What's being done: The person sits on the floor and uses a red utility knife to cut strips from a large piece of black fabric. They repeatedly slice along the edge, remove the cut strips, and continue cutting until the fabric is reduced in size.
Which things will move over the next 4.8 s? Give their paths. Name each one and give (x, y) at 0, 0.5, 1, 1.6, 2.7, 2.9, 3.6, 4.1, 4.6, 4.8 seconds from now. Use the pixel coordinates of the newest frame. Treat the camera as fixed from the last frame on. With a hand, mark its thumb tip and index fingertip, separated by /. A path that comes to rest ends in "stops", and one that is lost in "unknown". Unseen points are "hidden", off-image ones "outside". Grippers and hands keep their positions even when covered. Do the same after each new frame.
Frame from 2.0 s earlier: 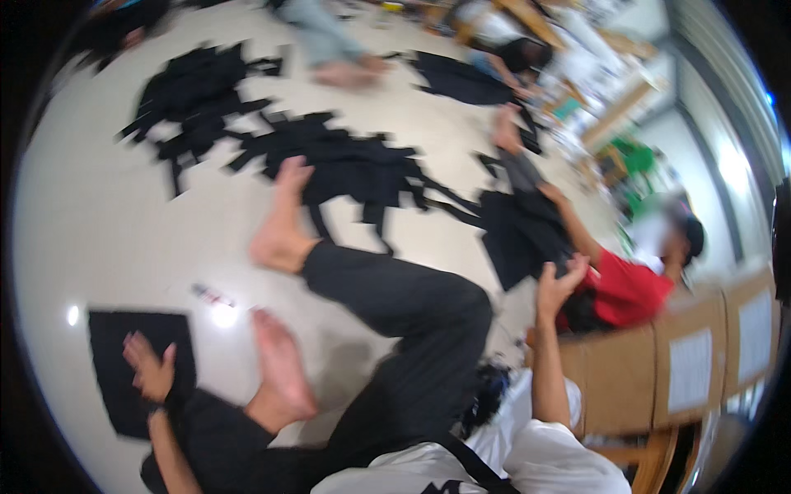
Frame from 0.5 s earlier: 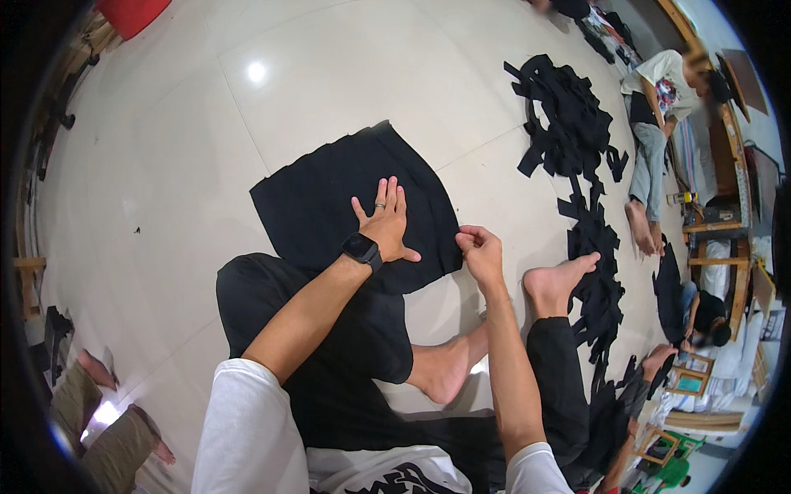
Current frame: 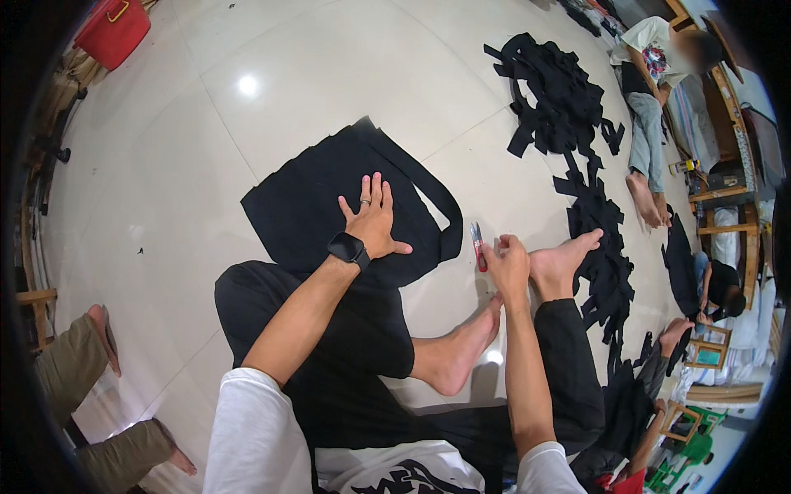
red thread snips: (478, 248) (487, 233) (453, 225) (448, 268) (482, 249) (489, 253) stops
left hand: (407, 250)/(383, 186) (418, 278)/(424, 258) (416, 260)/(428, 247) (417, 257)/(426, 254) (417, 261)/(423, 257) (416, 259)/(421, 254) (426, 248)/(432, 221) (425, 251)/(429, 212) stops
right hand: (490, 244)/(502, 239) (481, 240)/(479, 244) (449, 234)/(448, 230) (448, 263)/(448, 280) (458, 256)/(461, 251) (440, 254)/(435, 252) (443, 244)/(440, 246) (447, 250)/(445, 255) (456, 254)/(452, 258) (456, 258)/(451, 257)

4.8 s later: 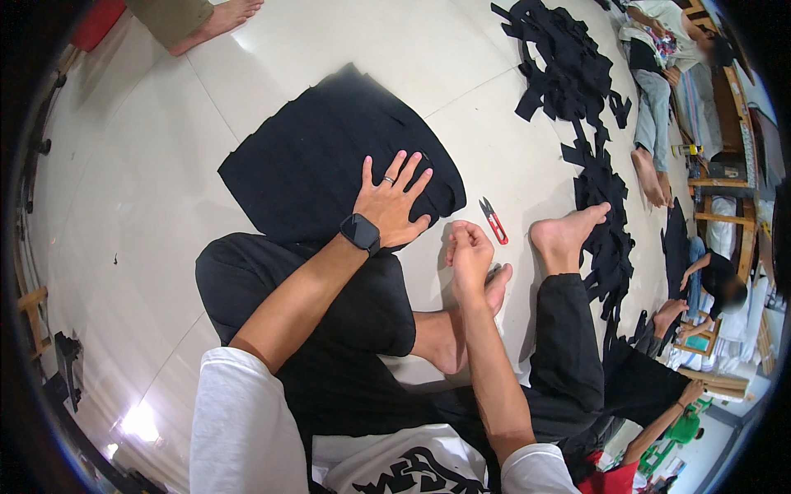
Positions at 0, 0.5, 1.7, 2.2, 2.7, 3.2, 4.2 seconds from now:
right hand: (458, 226)/(452, 225) (449, 221)/(447, 217) (441, 217)/(437, 203) (448, 222)/(445, 216) (450, 234)/(447, 231) (449, 221)/(446, 220) (461, 249)/(460, 249)

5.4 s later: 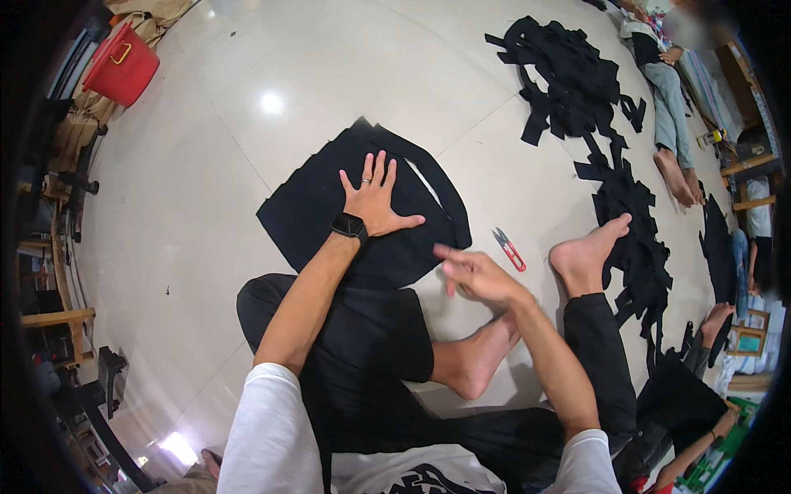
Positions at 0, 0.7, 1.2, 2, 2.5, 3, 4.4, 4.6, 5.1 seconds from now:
right hand: (453, 262)/(453, 275) (521, 331)/(530, 339) (491, 343)/(486, 359) (469, 284)/(483, 291) (513, 356)/(528, 366) (482, 407)/(489, 415) (485, 304)/(499, 320) (505, 331)/(519, 347) (460, 343)/(460, 356)

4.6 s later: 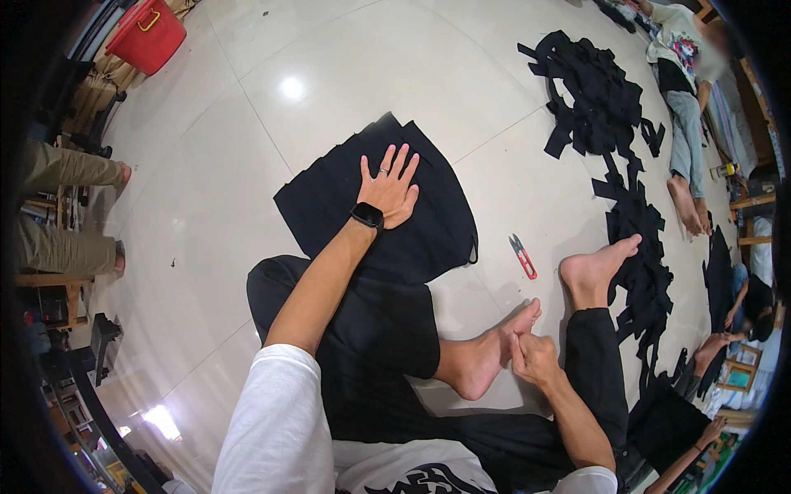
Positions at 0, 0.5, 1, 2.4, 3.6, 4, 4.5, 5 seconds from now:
right hand: (511, 337)/(522, 354) (470, 344)/(467, 357) (476, 257)/(485, 270) (543, 381)/(552, 402) (464, 268)/(477, 280) (471, 268)/(478, 288) (493, 310)/(504, 327) (512, 349)/(521, 365)

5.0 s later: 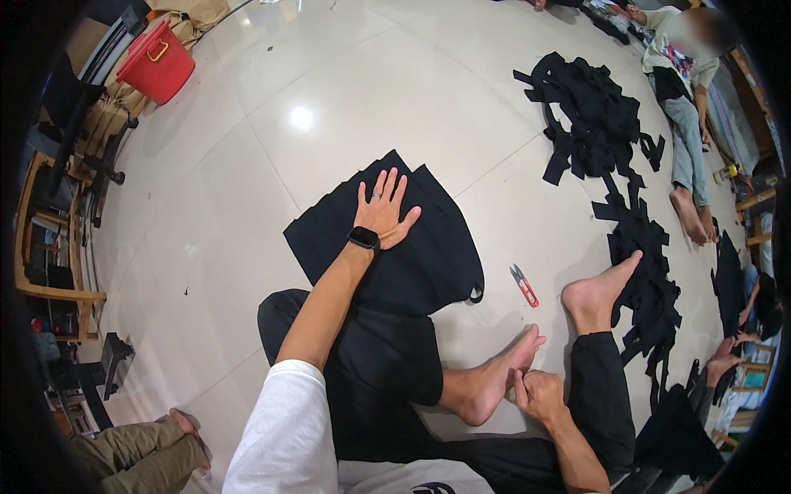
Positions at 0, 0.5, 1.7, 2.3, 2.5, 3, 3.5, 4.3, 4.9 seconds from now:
right hand: (516, 375)/(526, 390) (486, 288)/(477, 286) (482, 309)/(493, 325) (509, 353)/(519, 368) (517, 369)/(526, 383) (520, 276)/(503, 285) (475, 292)/(482, 301) (489, 317)/(499, 328) (512, 342)/(522, 354)

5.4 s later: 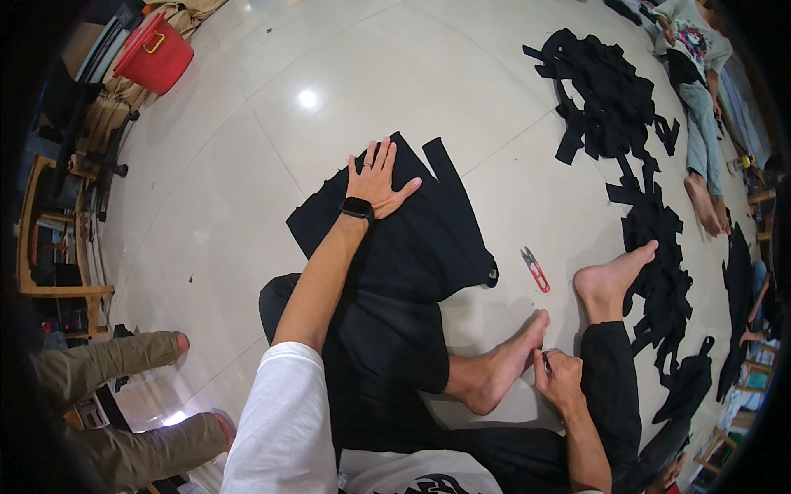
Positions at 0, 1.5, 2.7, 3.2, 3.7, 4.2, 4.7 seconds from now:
right hand: (539, 353)/(548, 368) (527, 256)/(505, 267) (479, 280)/(492, 296) (476, 280)/(485, 294) (482, 279)/(489, 294) (492, 294)/(504, 308) (509, 314)/(522, 328)

